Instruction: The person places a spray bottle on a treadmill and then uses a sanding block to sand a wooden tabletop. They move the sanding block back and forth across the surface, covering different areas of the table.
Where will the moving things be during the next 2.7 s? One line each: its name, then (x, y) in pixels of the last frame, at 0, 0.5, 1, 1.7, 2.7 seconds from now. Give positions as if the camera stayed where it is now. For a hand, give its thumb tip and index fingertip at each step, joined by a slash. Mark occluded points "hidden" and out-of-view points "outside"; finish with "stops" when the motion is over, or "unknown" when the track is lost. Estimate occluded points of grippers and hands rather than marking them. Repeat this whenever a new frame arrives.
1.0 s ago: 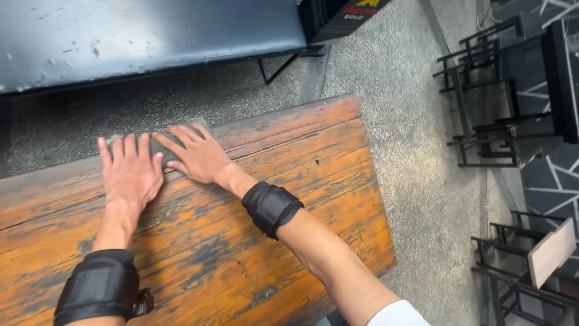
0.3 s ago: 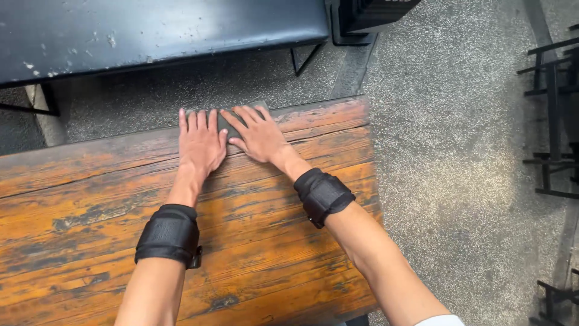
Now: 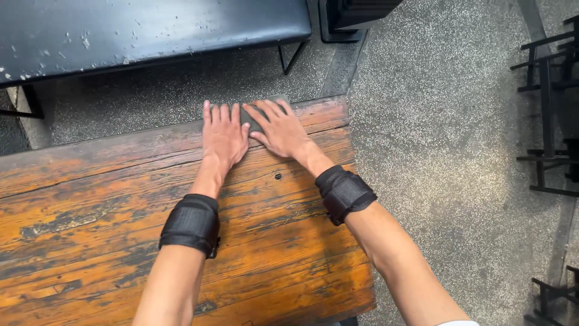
dark gray sanding pad: (247, 118) (288, 110) (257, 117) (350, 109) (371, 209)
left hand: (248, 123)/(235, 102) (289, 118)/(279, 97) (256, 124)/(248, 101) (348, 110)/(351, 89) (375, 216)/(388, 200)
right hand: (250, 136)/(245, 104) (290, 128)/(289, 100) (261, 130)/(260, 99) (346, 125)/(361, 99) (367, 222)/(375, 211)

